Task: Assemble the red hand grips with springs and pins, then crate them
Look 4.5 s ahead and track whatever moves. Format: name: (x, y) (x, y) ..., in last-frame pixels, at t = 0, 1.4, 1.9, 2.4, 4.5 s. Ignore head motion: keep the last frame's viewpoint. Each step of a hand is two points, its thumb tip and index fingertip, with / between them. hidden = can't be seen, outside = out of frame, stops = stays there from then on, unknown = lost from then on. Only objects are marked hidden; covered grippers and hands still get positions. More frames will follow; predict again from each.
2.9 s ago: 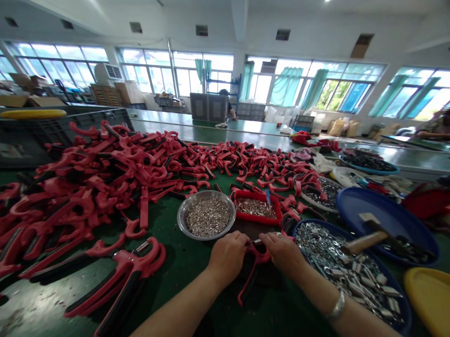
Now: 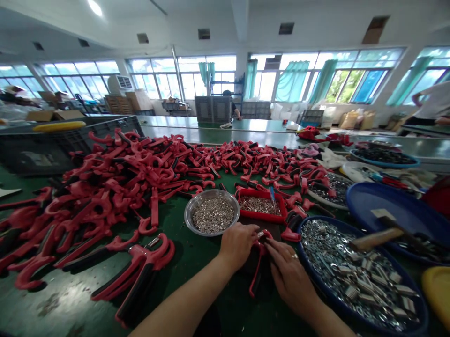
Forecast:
wooden-handled hammer: (380, 238) (380, 238) (394, 236) outside hidden
left hand: (256, 236)/(260, 229) (251, 247)/(259, 235) (263, 258)/(266, 248) (253, 270)/(264, 248) (251, 262)/(249, 239)
right hand: (273, 261)/(263, 244) (287, 265)/(274, 245) (362, 234)/(358, 237) (441, 301)/(445, 278) unknown

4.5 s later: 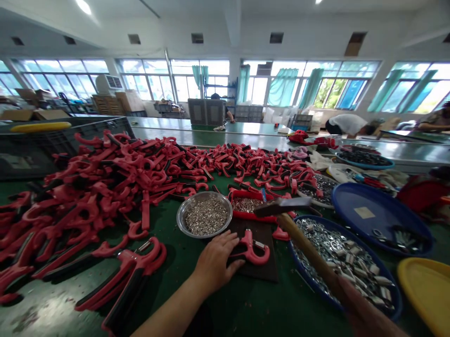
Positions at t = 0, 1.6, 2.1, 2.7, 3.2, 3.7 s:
red and black hand grip: (248, 252) (141, 264) hidden hidden hidden hidden
red grip handle with curved hook: hidden hidden hidden (215, 176) (278, 236) (323, 252)
left hand: (242, 263)/(241, 240) (155, 240)/(142, 232) unknown

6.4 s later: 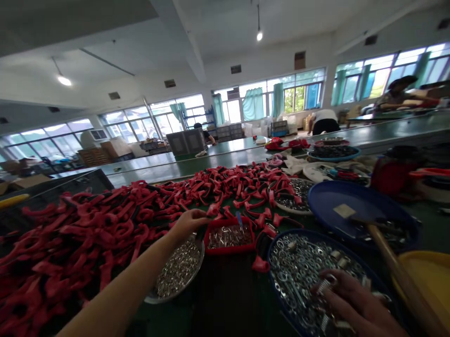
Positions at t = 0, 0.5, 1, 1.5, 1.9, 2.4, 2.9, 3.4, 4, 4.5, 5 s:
red and black grip handle with socket: (210, 214) (248, 329) outside outside outside outside outside outside (247, 333) (254, 335) outside
steel coil spring: (326, 286) (283, 329) outside outside outside outside (262, 318) outside (252, 300) (253, 299) (259, 300)
left hand: (212, 220)/(210, 219) (247, 333)/(255, 333) outside/(251, 325) outside/(246, 321) outside/(247, 335) outside outside outside (245, 297)/(261, 318) (255, 300)/(262, 321) (258, 308)/(265, 323)
right hand: (324, 290)/(318, 270) (283, 330)/(275, 306) (272, 336)/(269, 328) outside/(265, 303) outside outside (258, 331)/(258, 297) outside/(251, 328) (307, 263)/(302, 261) (298, 272)/(300, 273) (306, 283)/(304, 276)

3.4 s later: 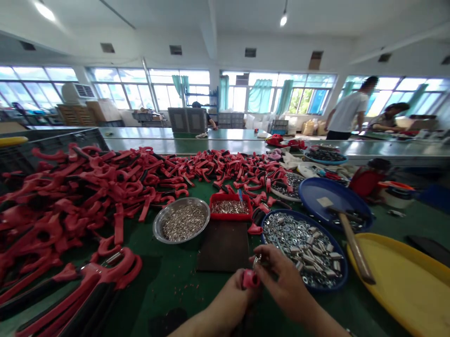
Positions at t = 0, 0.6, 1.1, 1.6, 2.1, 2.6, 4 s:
red and black grip handle with socket: (250, 284) (246, 264) (251, 265) (253, 269) (251, 269) (249, 265) (240, 256)
steel coil spring: (257, 261) (251, 245) (252, 246) (256, 247) (253, 248) (248, 244) (242, 246)
left hand: (269, 282)/(257, 282) (248, 242)/(257, 256) (254, 245)/(257, 257) (256, 250)/(259, 259) (254, 251)/(256, 260) (250, 249)/(254, 256) (246, 244)/(245, 255)
right hand: (258, 264)/(253, 255) (292, 230)/(288, 229) (286, 233)/(286, 235) (290, 241)/(288, 238) (278, 234)/(278, 235) (260, 252)/(254, 251) (315, 193)/(315, 193)

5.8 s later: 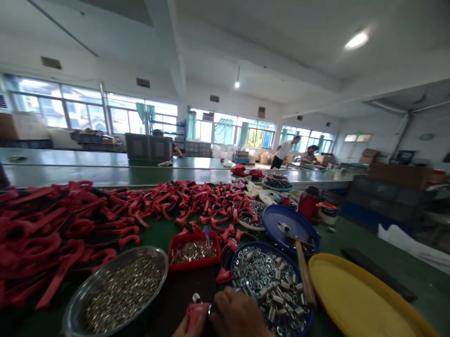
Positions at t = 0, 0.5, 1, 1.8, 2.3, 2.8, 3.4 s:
wooden-handled hammer: (304, 267) (304, 267) (304, 267) (304, 267) (305, 258) (284, 271) (270, 291)
red and black grip handle with socket: hidden hidden (203, 331) (191, 306) (191, 306) (191, 306) (197, 308)
right hand: (210, 306)/(216, 305) (211, 304)/(215, 307) (218, 308)/(211, 287) (275, 253)/(279, 249) (295, 252)/(296, 250) (289, 305)/(291, 277) (281, 333)/(276, 293)

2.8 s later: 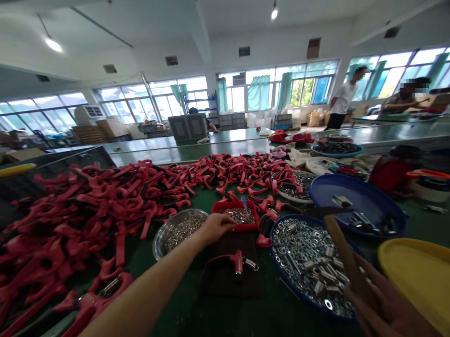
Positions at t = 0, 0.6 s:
wooden-handled hammer: (345, 255) (321, 271)
left hand: (234, 226)/(235, 223) (243, 252)/(245, 248)
right hand: (347, 289)/(352, 259) (333, 311)/(328, 272)

